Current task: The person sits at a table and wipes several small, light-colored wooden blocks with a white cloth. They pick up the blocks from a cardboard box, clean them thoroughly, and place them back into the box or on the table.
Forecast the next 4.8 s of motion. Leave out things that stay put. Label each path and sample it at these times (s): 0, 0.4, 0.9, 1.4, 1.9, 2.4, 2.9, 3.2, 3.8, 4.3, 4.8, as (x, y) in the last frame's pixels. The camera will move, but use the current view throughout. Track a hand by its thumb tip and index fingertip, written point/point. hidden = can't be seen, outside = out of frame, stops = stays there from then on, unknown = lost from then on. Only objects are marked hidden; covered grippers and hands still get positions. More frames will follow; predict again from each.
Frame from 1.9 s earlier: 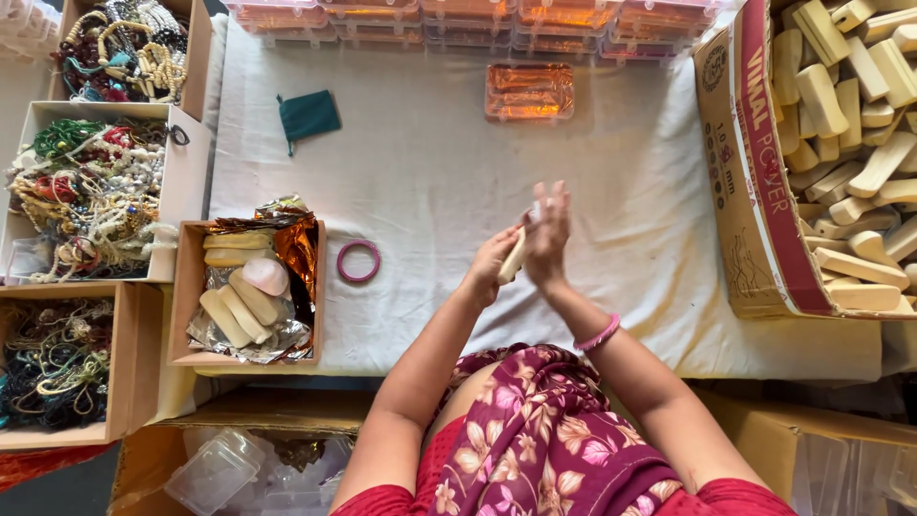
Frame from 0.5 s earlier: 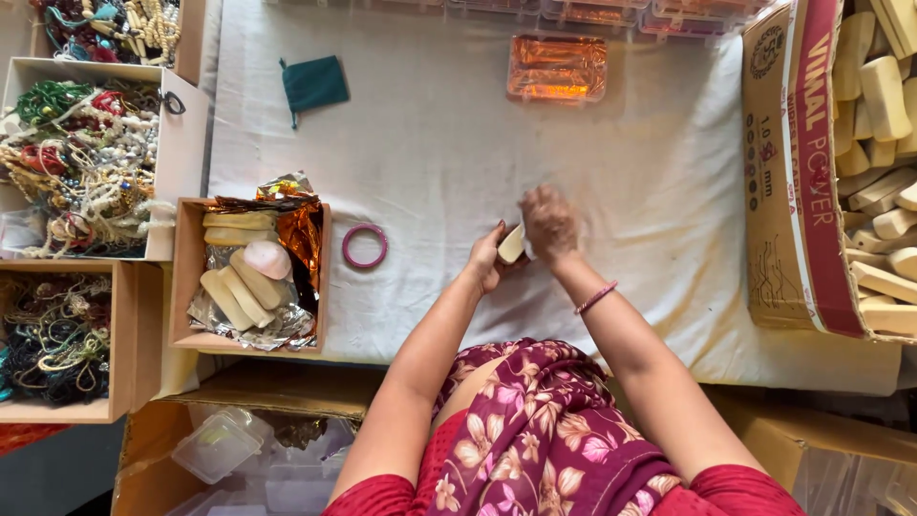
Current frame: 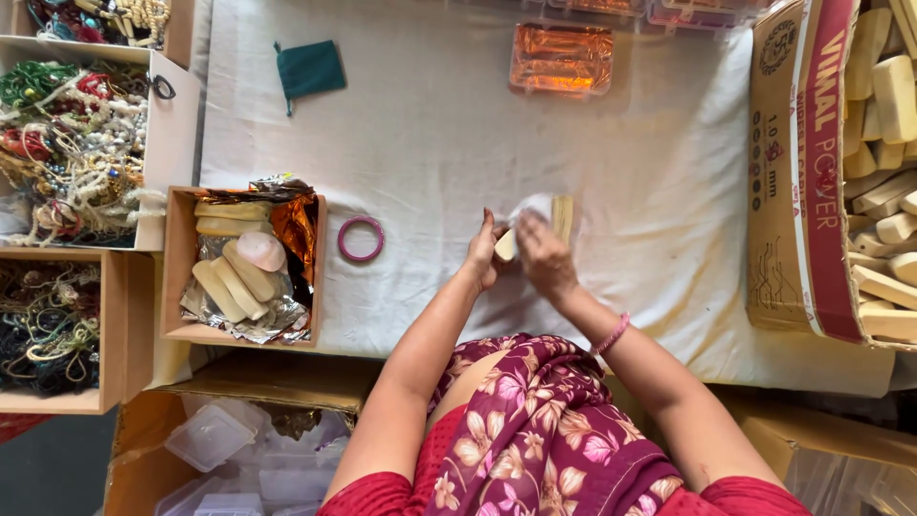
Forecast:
white cloth: (533, 209) (528, 219) (544, 204) (548, 200) (562, 211) (554, 230) (553, 224) (545, 220) (556, 232) (539, 240) (559, 211)
light wooden block: (507, 244) (502, 246) (520, 237) (523, 232) (528, 236) (523, 244) (535, 226) (541, 225) (535, 227) (525, 207) (527, 224)
left hand: (485, 207)/(520, 223) (484, 206)/(516, 224) (507, 200)/(533, 213) (510, 198)/(533, 215) (508, 204)/(534, 221) (503, 206)/(527, 224) (504, 204)/(533, 223) (512, 207)/(535, 226) (535, 227)/(540, 224) (524, 196)/(528, 194) (528, 202)/(541, 191)
right hand: (528, 231)/(524, 214) (524, 250)/(514, 231) (543, 239)/(533, 217) (544, 232)/(534, 212) (550, 248)/(541, 228) (548, 274)/(536, 258) (552, 252)/(543, 233) (547, 239)/(541, 220) (566, 232)/(559, 213) (545, 258)/(541, 233) (550, 238)/(547, 214)

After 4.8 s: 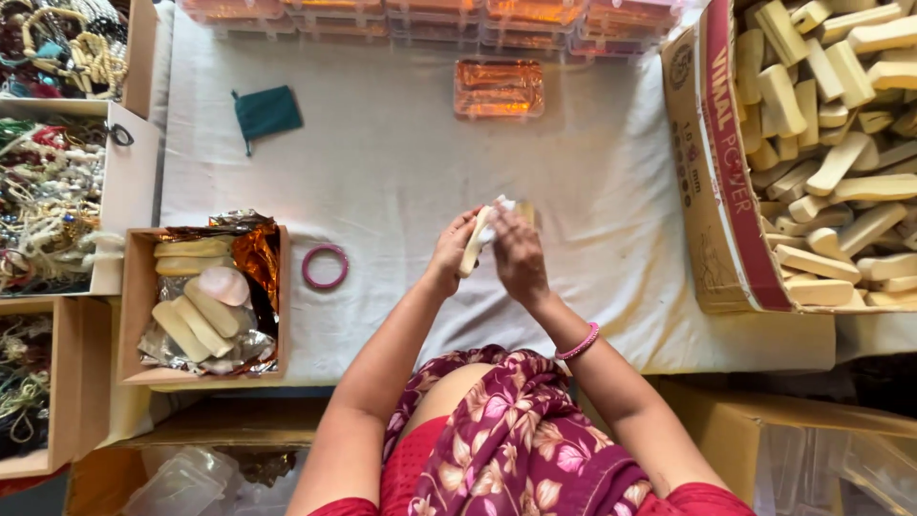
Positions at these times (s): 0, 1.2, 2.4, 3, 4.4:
white cloth: (494, 219) (496, 220) (473, 242) (487, 236) (513, 220)
light wooden block: (476, 241) (484, 254) (475, 229) (487, 228) (498, 237)
left hand: (473, 220)/(485, 210) (467, 211)/(502, 227) (440, 205)/(484, 222) (475, 216)/(489, 206) (494, 219)/(507, 210)
right hand: (491, 246)/(483, 223) (498, 248)/(496, 230) (469, 276)/(458, 256) (468, 270)/(469, 246) (497, 228)/(515, 189)

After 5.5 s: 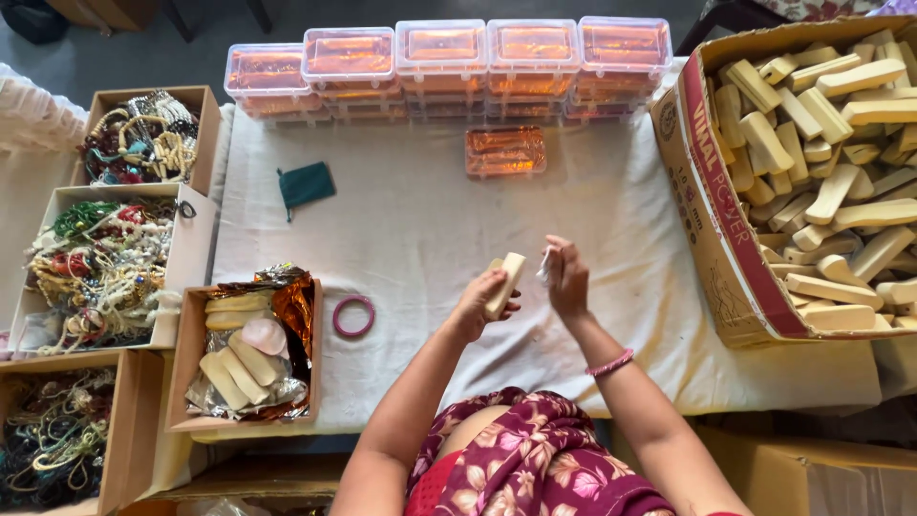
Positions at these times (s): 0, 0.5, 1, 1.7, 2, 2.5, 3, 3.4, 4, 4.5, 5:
white cloth: (546, 264) (545, 247) (523, 249) (512, 281) (545, 270) (518, 234) (537, 255) (514, 279) (505, 297) (513, 265) (527, 289)
light wooden block: (491, 269) (491, 269) (491, 269) (497, 268) (499, 268) (504, 269) (511, 272) (455, 264) (465, 266) (499, 262) (505, 302)
light wooden block: (504, 284) (524, 279) (518, 290) (498, 260) (532, 257) (522, 263) (511, 268) (502, 273) (483, 263) (508, 251) (504, 290)
left hand: (503, 271)/(515, 276) (533, 276)/(537, 271) (516, 271)/(529, 271) (497, 260)/(490, 246) (500, 282)/(494, 253) (501, 249)/(522, 247) (510, 262)/(515, 254) (447, 256)/(461, 252) (451, 255)/(462, 243) (500, 255)/(503, 233) (503, 316)/(495, 275)
right hand: (550, 249)/(546, 241) (551, 235)/(552, 221) (536, 249)/(526, 243) (502, 275)/(489, 272) (550, 279)/(553, 253) (512, 261)/(524, 229) (548, 229)/(534, 233) (502, 283)/(514, 265) (492, 298)/(494, 283) (500, 268)/(525, 234) (521, 293)/(516, 280)

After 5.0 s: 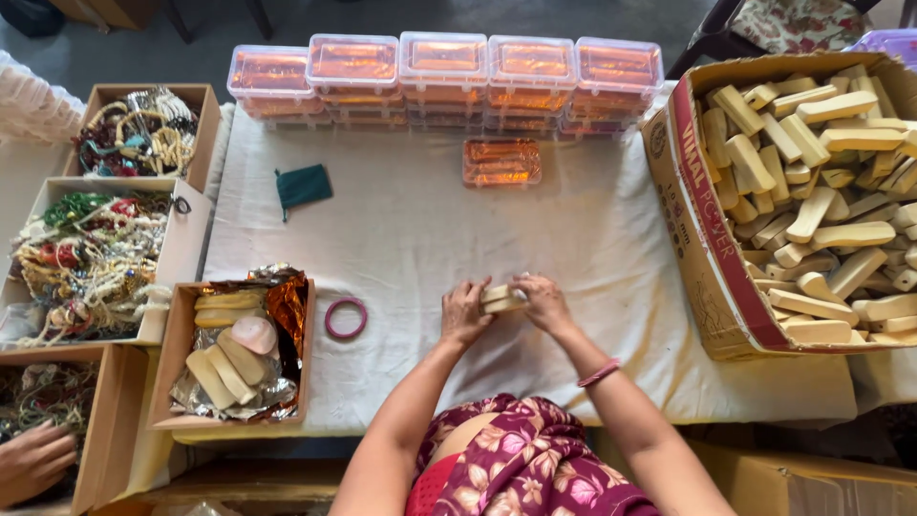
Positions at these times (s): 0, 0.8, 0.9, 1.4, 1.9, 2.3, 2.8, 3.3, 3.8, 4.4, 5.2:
white cloth: (520, 292) (511, 286) (516, 284) (520, 286) (511, 288) (528, 289) (540, 244) (536, 255) (504, 264) (510, 262) (499, 259)
light wooden block: (500, 304) (496, 300) (489, 296) (487, 298) (486, 300) (503, 296) (527, 290) (529, 283) (519, 271) hidden hidden
light wooden block: (497, 292) (494, 293) (487, 292) (486, 294) (484, 296) hidden hidden hidden hidden (491, 252) (491, 252)
left hand: (496, 318)/(489, 277) (489, 317)/(471, 268) (487, 313)/(469, 269) (484, 313)/(469, 270) (490, 318)/(472, 272) (516, 307)/(509, 273) (518, 283)/(531, 274) (523, 284)/(529, 265) (516, 281)/(517, 260) (505, 280)/(517, 279) (486, 274)/(503, 273)
right hand: (514, 296)/(510, 283) (503, 297)/(518, 261) (484, 306)/(504, 269) (470, 323)/(479, 281) (495, 321)/(493, 281) (541, 298)/(519, 273) (540, 246)/(561, 223) (558, 253)/(541, 242) (549, 257)/(518, 251) (518, 268)/(515, 250) (487, 283)/(490, 256)

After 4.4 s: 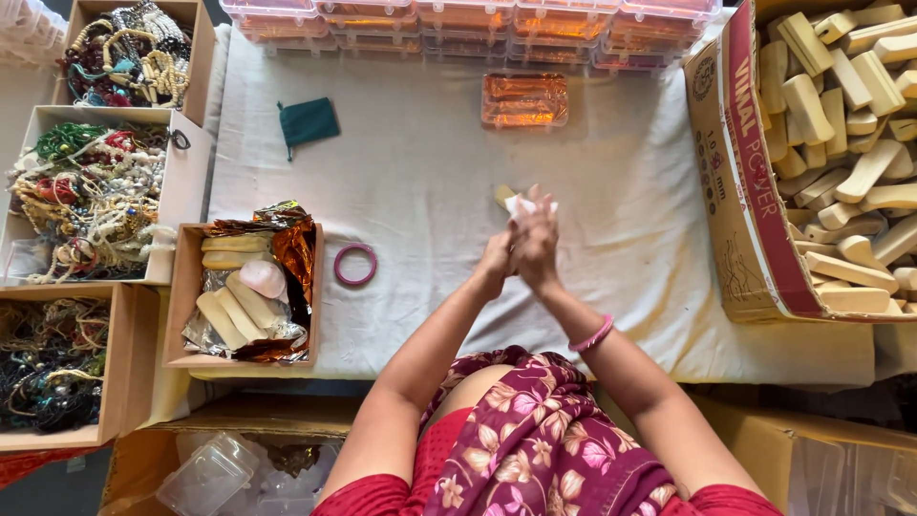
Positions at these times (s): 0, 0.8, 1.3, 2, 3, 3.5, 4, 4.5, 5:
white cloth: (524, 208) (513, 204) (524, 225) (542, 204) (505, 228) (573, 202) (539, 202) (498, 268) (527, 278)
light wooden block: hidden hidden (497, 269) (512, 285) (512, 285) (512, 285) (512, 285) (512, 285) (514, 275)
light wooden block: (507, 198) (507, 198) (504, 209) (531, 227) (524, 207) (526, 251) (530, 229) (497, 235) (504, 257)
left hand: (517, 227)/(529, 227) (498, 220)/(515, 220) (500, 237)/(489, 228) (526, 227)/(536, 227) (516, 213)/(534, 202) (529, 232)/(538, 233) (523, 219)/(540, 209) (482, 216)/(507, 224) (511, 245)/(506, 234)
right hand: (533, 214)/(531, 195) (498, 230)/(503, 200) (515, 232)/(524, 208) (565, 187)/(574, 176) (497, 227)/(504, 191) (602, 152)/(596, 142) (543, 197)/(561, 171) (511, 280)/(506, 267) (531, 273)/(520, 249)

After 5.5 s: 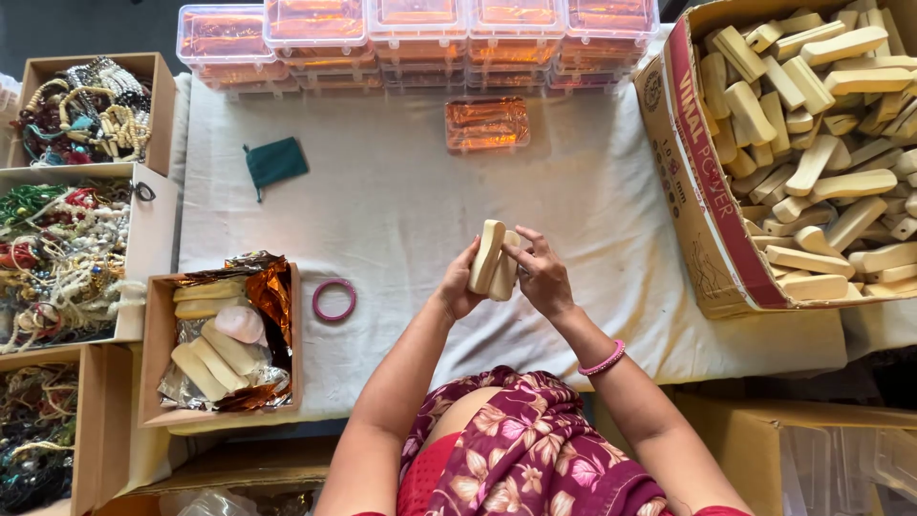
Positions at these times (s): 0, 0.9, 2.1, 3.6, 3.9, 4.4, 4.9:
white cloth: (513, 283) (526, 259) (516, 261) (478, 260) (476, 260) (482, 255) (487, 250)
light wooden block: (504, 267) (512, 265) (497, 272) (484, 295) (494, 280) (511, 253) (481, 277)
light wooden block: (487, 257) (494, 244) (493, 264) (478, 289) (488, 273) (508, 244) (474, 269)
left hand: (477, 239)/(505, 244) (481, 233)/(490, 214) (480, 250)/(493, 238) (478, 271)/(491, 270) (488, 284)/(478, 239) (476, 279)/(452, 240) (492, 285)/(452, 241)
right hand: (523, 268)/(505, 243) (534, 247)/(519, 233) (512, 251)/(520, 249) (490, 262)/(492, 245) (501, 254)/(499, 241) (467, 284)/(471, 248) (480, 271)/(489, 234)

